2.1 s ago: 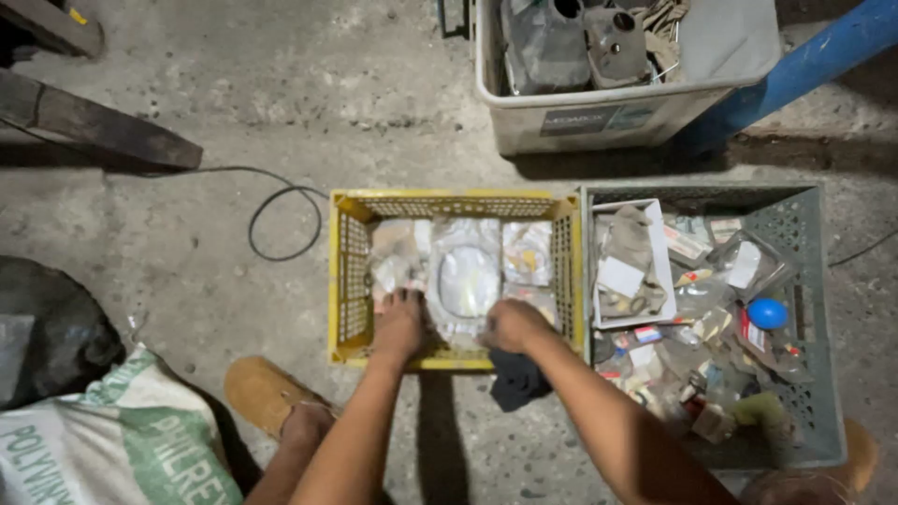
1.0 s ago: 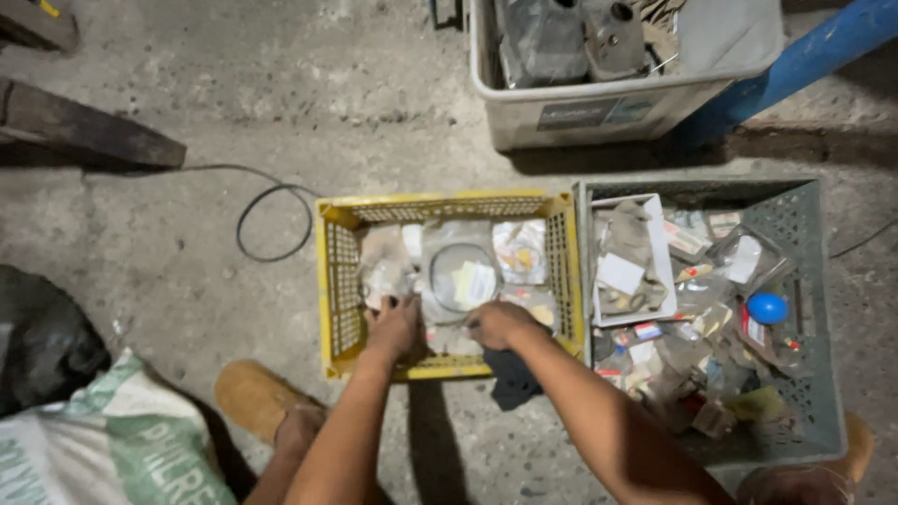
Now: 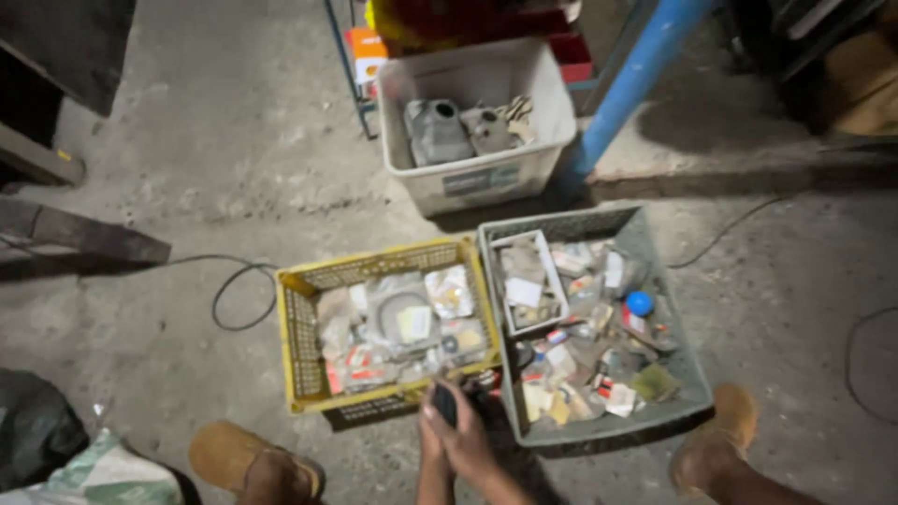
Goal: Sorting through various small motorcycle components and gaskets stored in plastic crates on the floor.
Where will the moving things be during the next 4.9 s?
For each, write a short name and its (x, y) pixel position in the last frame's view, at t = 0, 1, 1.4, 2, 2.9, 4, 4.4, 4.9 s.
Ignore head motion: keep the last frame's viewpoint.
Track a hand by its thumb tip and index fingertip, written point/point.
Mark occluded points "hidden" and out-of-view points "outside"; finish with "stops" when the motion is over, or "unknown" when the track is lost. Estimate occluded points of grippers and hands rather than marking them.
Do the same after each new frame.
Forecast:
black cloth rag: (443, 404) (496, 439) (559, 407) (675, 392) (631, 397) (622, 365) (622, 349) (601, 368)
bagged gasket with white label: (617, 271) (617, 271) (617, 271) (617, 271) (617, 271) (620, 269) (610, 269) (576, 303)
left hand: (446, 395)/(463, 386) (478, 414)/(475, 410) (514, 413)/(510, 378) (533, 403)/(532, 391) (596, 339)/(589, 309) (595, 271)/(588, 275) (594, 273)/(586, 273) (587, 321)/(587, 307)
right hand: (430, 414)/(438, 385) (558, 431)/(554, 413) (588, 408)/(598, 367) (680, 391)/(693, 369) (632, 347)/(647, 334) (631, 306)/(652, 298) (617, 283)/(641, 282) (590, 322)/(598, 332)

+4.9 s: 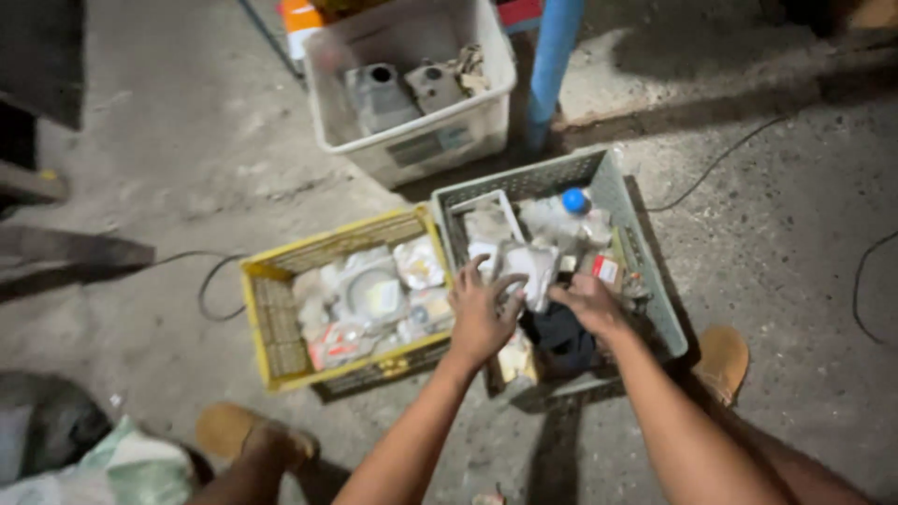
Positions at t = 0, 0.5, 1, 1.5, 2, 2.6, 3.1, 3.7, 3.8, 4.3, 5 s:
black cloth rag: (561, 337) (524, 472) (513, 436) (499, 435) (502, 443) (505, 464) (505, 454) (498, 437) (502, 445) (507, 450) (513, 426)
bagged gasket with white label: (526, 274) (474, 390) (470, 380) (463, 372) (463, 372) (468, 371) (461, 374) (465, 365) (461, 371) (469, 373) (459, 353)
left hand: (522, 294)/(525, 280) (458, 410)/(426, 369) (473, 401)/(433, 358) (479, 402)/(429, 356) (483, 411)/(433, 363) (483, 417)/(439, 364) (470, 410)/(426, 358) (472, 413)/(429, 355) (474, 418)/(431, 362) (472, 424)/(432, 354) (467, 406)/(415, 335)
right hand: (546, 291)/(560, 300) (505, 391)/(498, 369) (499, 394)/(502, 386) (492, 390)/(501, 347) (495, 391)/(495, 350) (486, 394)/(480, 357) (466, 401)/(465, 365) (478, 392)/(481, 354) (475, 402)/(479, 358) (466, 409)/(475, 371) (512, 389)/(495, 354)

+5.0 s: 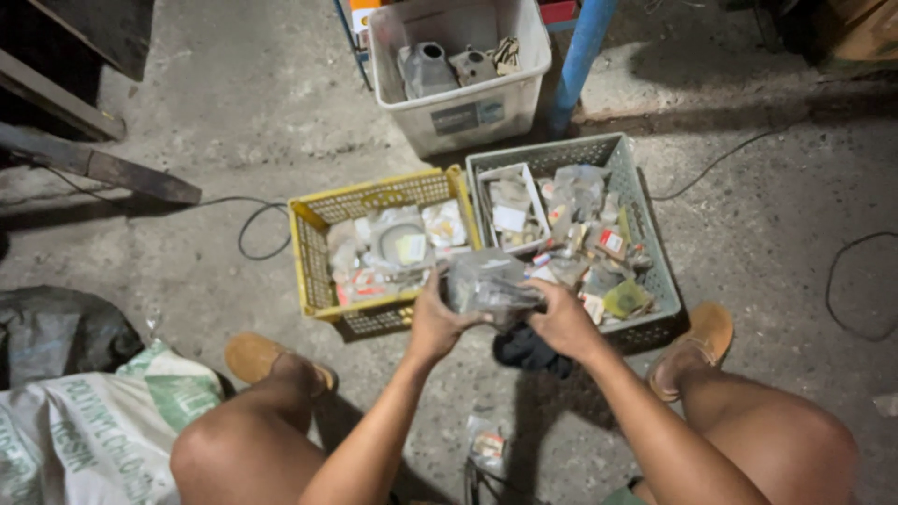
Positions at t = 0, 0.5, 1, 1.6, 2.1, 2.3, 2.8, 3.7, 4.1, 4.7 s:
black cloth rag: (530, 351) (539, 341) (571, 333) (563, 363) (546, 366) (546, 368) (527, 339) (544, 358) (521, 374) (511, 387)
small bagged rectangular gasket: hidden (480, 279) (508, 298) (520, 289) (454, 285) (444, 251) (444, 228) (438, 216) stops
bagged gasket with white label: (488, 285) (545, 264) (572, 269) (567, 303) (528, 311) (527, 309) (507, 288) (500, 311) (481, 326) (486, 325)
left hand: (496, 320)/(452, 264) (481, 297)/(452, 270) (494, 283)/(484, 286) (512, 284)/(493, 285) (441, 290)/(423, 295) (427, 251)/(414, 259) (432, 230)/(423, 234) (487, 281)/(504, 289) (498, 323)/(489, 312) (483, 326)/(482, 311)
right hand: (532, 319)/(519, 289) (561, 275)/(577, 292) (579, 274)/(588, 291) (580, 311)/(584, 323) (542, 315)/(547, 320) (539, 315)/(547, 320) (523, 290)/(516, 289) (525, 301)/(523, 293) (507, 323)/(511, 289) (500, 324)/(510, 292)

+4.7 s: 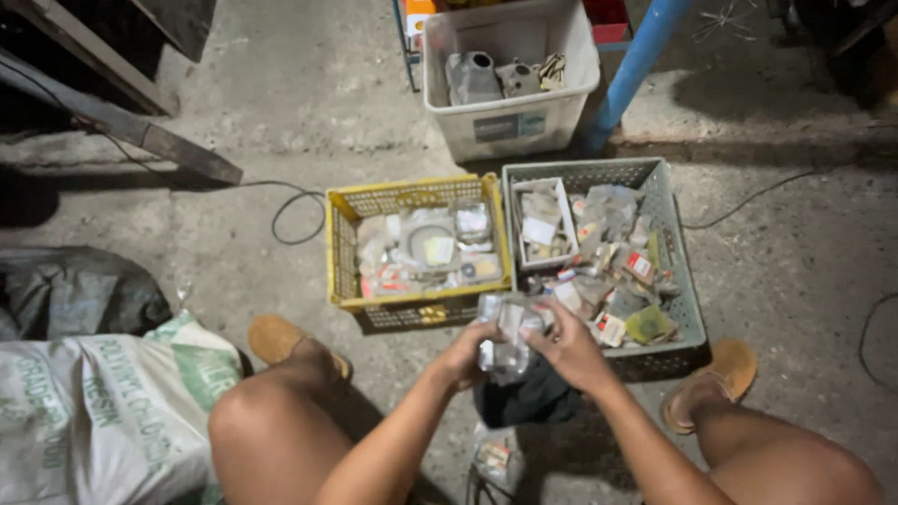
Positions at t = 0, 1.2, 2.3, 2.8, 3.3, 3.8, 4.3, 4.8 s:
black cloth rag: (529, 398) (526, 333) (588, 322) (547, 329) (522, 340) (566, 347) (566, 353) (596, 300)
bagged gasket with white label: (508, 334) (492, 312) (509, 308) (509, 314) (499, 304) (510, 314) (503, 307) (497, 308)
left hand: (505, 334)/(504, 319) (520, 331)/(515, 314) (512, 306)/(477, 281) (529, 334)/(512, 286) (501, 300)/(486, 283) (510, 301)/(488, 287) (495, 292)/(463, 272) (505, 308)/(475, 274)
right hand: (524, 334)/(536, 303) (521, 328)/(522, 305) (617, 289)/(624, 270) (540, 321)/(546, 299) (511, 347)/(513, 320) (558, 305)/(564, 292) (568, 293)/(559, 284) (563, 301)/(586, 301)

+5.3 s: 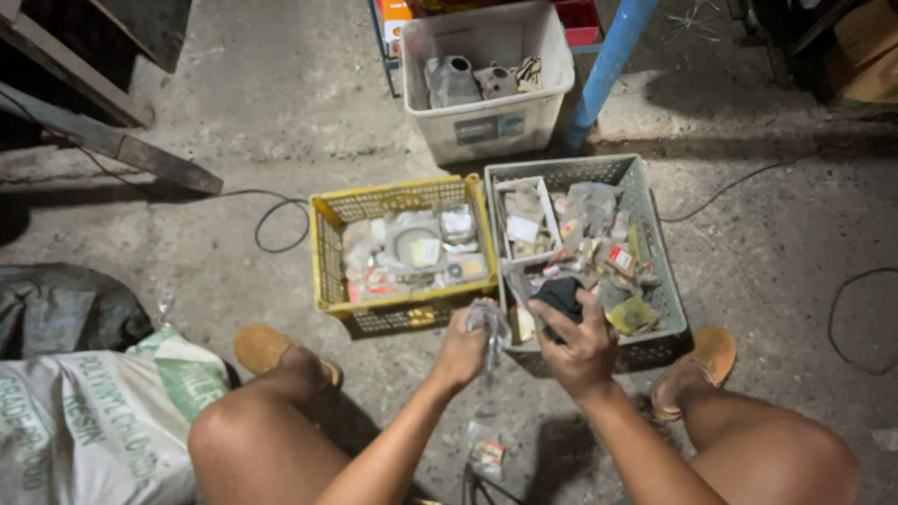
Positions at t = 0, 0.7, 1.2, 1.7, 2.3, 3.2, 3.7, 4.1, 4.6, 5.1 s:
black cloth rag: (557, 302) (527, 312) (569, 338) (539, 351) (541, 350) (548, 344) (558, 338) (545, 355) (549, 366) (528, 340)
bagged gasket with white label: (487, 331) (479, 335) (471, 326) (499, 350) (501, 349) (493, 358) (482, 364) (474, 369) (440, 338) (440, 294)
bagged gasket with pink-printed label: (523, 288) (499, 301) (511, 301) (520, 312) (521, 317) (518, 329) (513, 314) (497, 318) (448, 287) (437, 248)
left hand: (489, 331)/(503, 330) (499, 313)/(490, 324) (493, 322)/(488, 321) (529, 349)/(517, 356) (518, 350)/(512, 350) (509, 331)/(503, 332) (494, 325)/(491, 326) (488, 334)/(481, 332) (441, 296)/(428, 306) (433, 254)/(423, 269)
right hand: (542, 319)/(532, 306) (521, 338)/(509, 321) (553, 324)/(558, 297) (531, 314)/(532, 296) (542, 322)/(535, 299) (541, 316)/(537, 302) (558, 305)/(560, 293) (544, 340)/(555, 319) (542, 322)/(545, 308) (473, 242)/(471, 235)

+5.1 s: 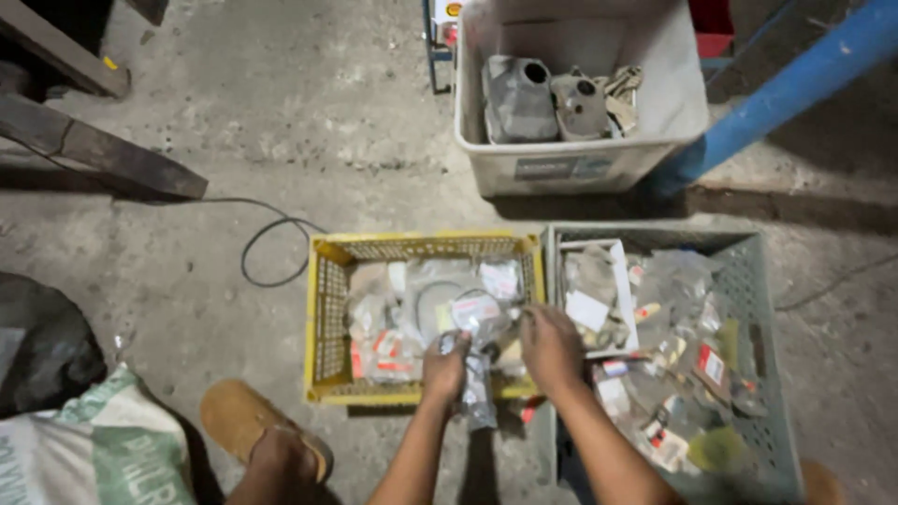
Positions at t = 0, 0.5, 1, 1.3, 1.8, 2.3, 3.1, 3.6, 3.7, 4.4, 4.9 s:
small bagged rectangular gasket: (500, 279) (497, 287) (501, 291) (499, 290) (496, 297) (495, 306) (508, 304) stops
bagged gasket with white label: (473, 379) (456, 352) (454, 350) (454, 352) (451, 351) (449, 354) (480, 363) (474, 358) (468, 355) (512, 442) (525, 488)
bagged gasket with pink-printed label: (476, 314) (458, 294) (455, 294) (456, 294) (451, 288) (442, 286) (568, 313) (563, 312) (562, 312) (556, 386) (603, 401)
left hand: (471, 329)/(453, 335) (455, 308)/(439, 315) (451, 308)/(436, 316) (450, 313)/(436, 319) (446, 308)/(434, 314) (437, 306)/(416, 313) (486, 337)/(473, 334) (466, 316)/(463, 321) (473, 318)/(460, 309) (538, 410)/(524, 409) (522, 427)/(511, 438)
right hand: (527, 324)/(525, 312) (508, 292)/(504, 299) (514, 291)/(520, 293) (515, 295)/(516, 305) (507, 309)/(508, 308) (498, 317)/(508, 299) (570, 299)/(570, 319) (564, 300)/(568, 312) (571, 303)/(571, 313) (582, 411)/(570, 417) (621, 435)/(628, 402)

